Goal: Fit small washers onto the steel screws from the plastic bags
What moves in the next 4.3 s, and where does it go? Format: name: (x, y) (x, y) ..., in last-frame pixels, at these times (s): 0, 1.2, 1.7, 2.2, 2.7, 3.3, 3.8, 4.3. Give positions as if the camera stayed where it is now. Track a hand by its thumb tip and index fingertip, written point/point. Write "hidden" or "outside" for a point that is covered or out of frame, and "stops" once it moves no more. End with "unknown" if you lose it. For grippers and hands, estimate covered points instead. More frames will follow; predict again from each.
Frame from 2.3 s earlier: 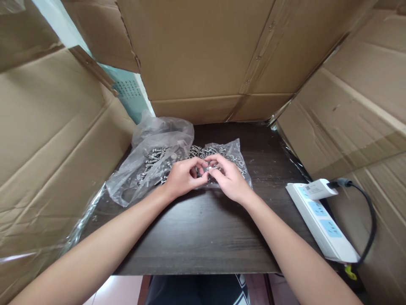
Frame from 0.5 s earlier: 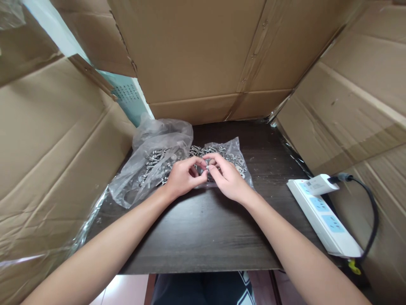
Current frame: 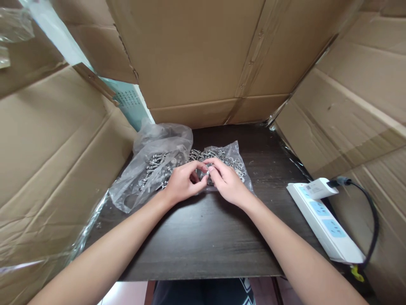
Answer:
steel screw with washer: (208, 172) (139, 166) hidden hidden hidden hidden hidden hidden
left hand: (206, 179)/(207, 173) (142, 168)/(141, 164) (150, 161)/(152, 154) (204, 178)/(205, 174) (207, 180)/(212, 164) (207, 178)/(208, 172) (209, 182)/(209, 181) (206, 175)/(209, 173)
right hand: (209, 170)/(202, 168) (213, 169)/(210, 159) (231, 156)/(228, 150) (218, 166)/(214, 164) (213, 172)/(210, 169) (220, 167)/(214, 168) (216, 170)/(211, 168) (217, 168)/(214, 172)

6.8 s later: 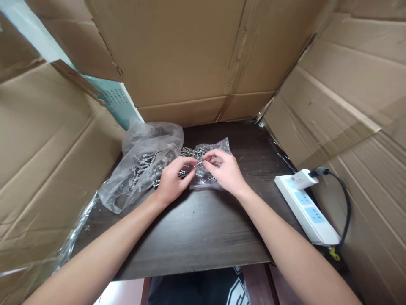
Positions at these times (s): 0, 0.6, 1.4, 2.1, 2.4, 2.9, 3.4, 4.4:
left hand: (195, 168)/(197, 164) (193, 167)/(195, 165) (196, 171)/(196, 164) (194, 168)/(193, 159) (195, 169)/(193, 154) (197, 169)/(196, 165) (197, 169)/(198, 166) (197, 171)/(198, 169)
right hand: (203, 162)/(202, 160) (196, 167)/(198, 162) (201, 161)/(202, 165) (204, 166)/(199, 164) (203, 166)/(205, 174) (201, 165)/(203, 170) (201, 167)/(207, 172) (202, 168)/(195, 165)

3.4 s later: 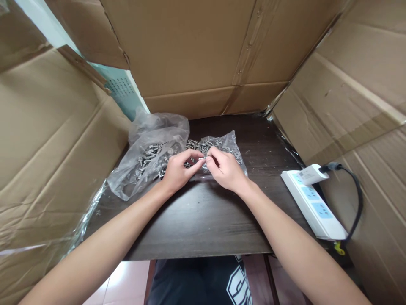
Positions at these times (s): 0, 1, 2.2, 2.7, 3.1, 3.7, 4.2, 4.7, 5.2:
right hand: (207, 159)/(213, 164) (208, 160)/(200, 156) (208, 156)/(201, 155) (209, 162)/(200, 150) (208, 162)/(202, 149) (207, 161)/(203, 152) (208, 162)/(203, 155) stops

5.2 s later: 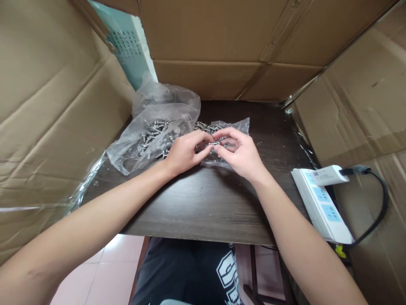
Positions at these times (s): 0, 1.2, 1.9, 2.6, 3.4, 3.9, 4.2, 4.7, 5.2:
right hand: (212, 147)/(213, 139) (216, 144)/(211, 134) (213, 143)/(209, 138) (219, 140)/(210, 133) (217, 143)/(212, 133) (217, 142)/(215, 128) (217, 141)/(214, 133) (215, 142)/(210, 138) (217, 141)/(211, 132)

